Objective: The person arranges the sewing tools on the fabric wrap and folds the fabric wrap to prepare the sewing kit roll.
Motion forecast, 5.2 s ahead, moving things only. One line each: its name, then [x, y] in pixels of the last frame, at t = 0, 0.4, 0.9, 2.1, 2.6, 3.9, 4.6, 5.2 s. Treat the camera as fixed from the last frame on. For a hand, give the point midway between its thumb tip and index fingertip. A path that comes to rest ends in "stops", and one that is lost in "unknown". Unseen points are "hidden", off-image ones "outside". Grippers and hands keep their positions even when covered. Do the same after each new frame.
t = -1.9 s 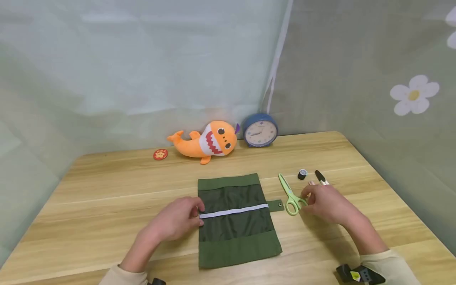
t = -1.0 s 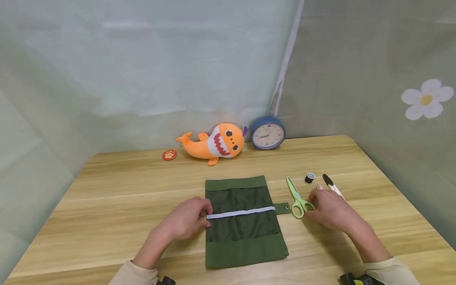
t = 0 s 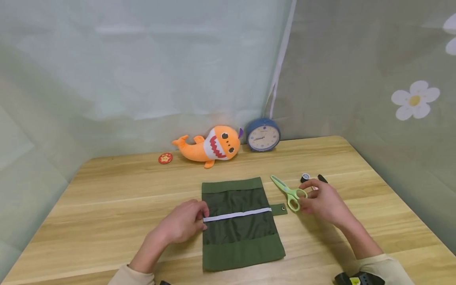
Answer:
light green scissors: [289, 193] [286, 188] [277, 179] [251, 178] [242, 183] [231, 194] [225, 194] [216, 200]
right hand: [292, 195] [292, 190] [283, 181] [257, 172] [247, 173] [229, 179] [221, 179] [209, 182]

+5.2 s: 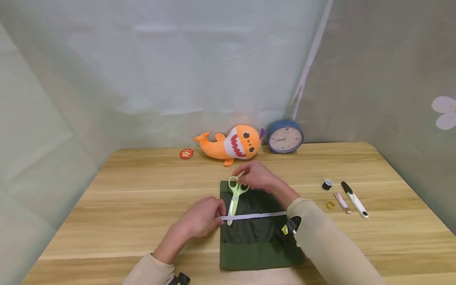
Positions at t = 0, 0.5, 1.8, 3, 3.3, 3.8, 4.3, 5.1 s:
light green scissors: [235, 198] [232, 202] [230, 206] stops
left hand: [214, 221] [214, 221] [215, 216] [215, 215] [214, 214] [223, 214] [229, 219] [230, 221]
right hand: [228, 180] [222, 184] [228, 193] [226, 193] [240, 179] [302, 171] [346, 191] [352, 209]

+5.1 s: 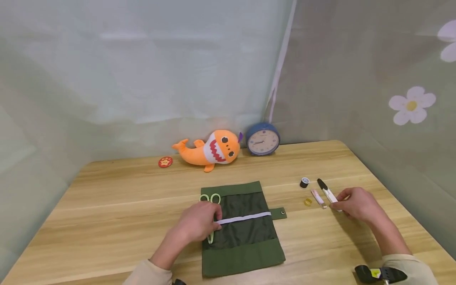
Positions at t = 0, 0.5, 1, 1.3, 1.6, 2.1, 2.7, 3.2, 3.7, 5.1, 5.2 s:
black thread spool: [304, 182] [304, 182] [304, 182] [303, 183] [302, 183] [296, 177] [259, 174] [234, 190] [227, 209] [225, 213] [224, 213]
right hand: [328, 205] [329, 206] [319, 191] [298, 180] [295, 181] [288, 175] [253, 172] [227, 187] [221, 206] [215, 211] [215, 212]

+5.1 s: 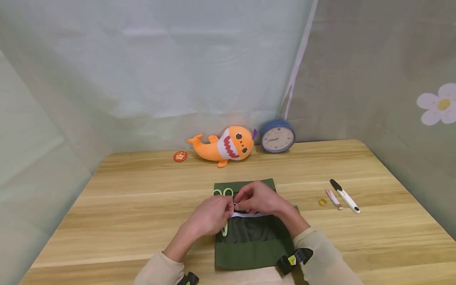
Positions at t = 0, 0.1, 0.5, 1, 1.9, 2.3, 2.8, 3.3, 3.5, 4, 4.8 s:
black thread spool: [237, 208] [237, 208] [237, 210] [236, 212] [237, 217] [237, 217] [237, 217] [237, 217] [237, 217] [237, 217] hidden
left hand: [223, 215] [223, 215] [223, 215] [222, 217] [223, 221] [223, 221] [222, 221] [223, 221] [222, 220] [231, 214] [238, 220]
right hand: [228, 206] [228, 207] [229, 209] [229, 216] [231, 221] [230, 221] [228, 221] [229, 215] [237, 196] [309, 174] [342, 206]

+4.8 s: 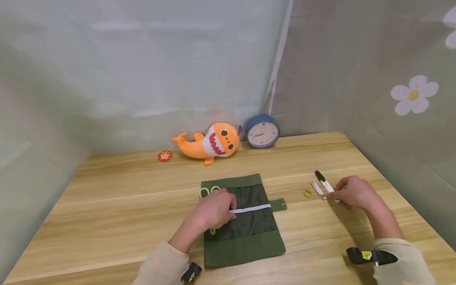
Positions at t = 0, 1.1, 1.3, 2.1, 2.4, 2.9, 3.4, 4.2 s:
white thread snips with black cap: [327, 186] [323, 176] [323, 173] [295, 166] [283, 170] [269, 173] [258, 181] [247, 190]
right hand: [326, 196] [324, 181] [323, 178] [300, 164] [290, 167] [274, 167] [260, 173] [245, 176]

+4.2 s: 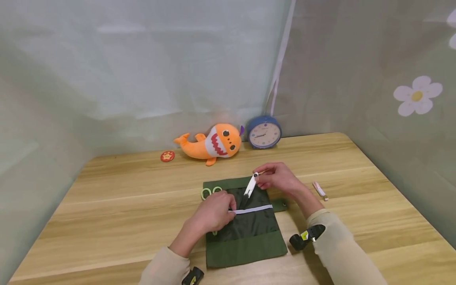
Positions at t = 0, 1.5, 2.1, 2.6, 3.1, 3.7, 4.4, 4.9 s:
white thread snips with black cap: [249, 191] [239, 211] [241, 214] [242, 217] stops
gold ring thimble: [310, 194] [310, 194] [310, 194] [310, 194] [310, 194] [310, 194] [308, 194] [275, 186]
left hand: [226, 215] [226, 213] [226, 213] [226, 213] [228, 209] [239, 206] [239, 212] [238, 212]
right hand: [247, 177] [227, 195] [228, 198] [235, 187] [284, 174] [301, 191] [300, 195] [270, 188]

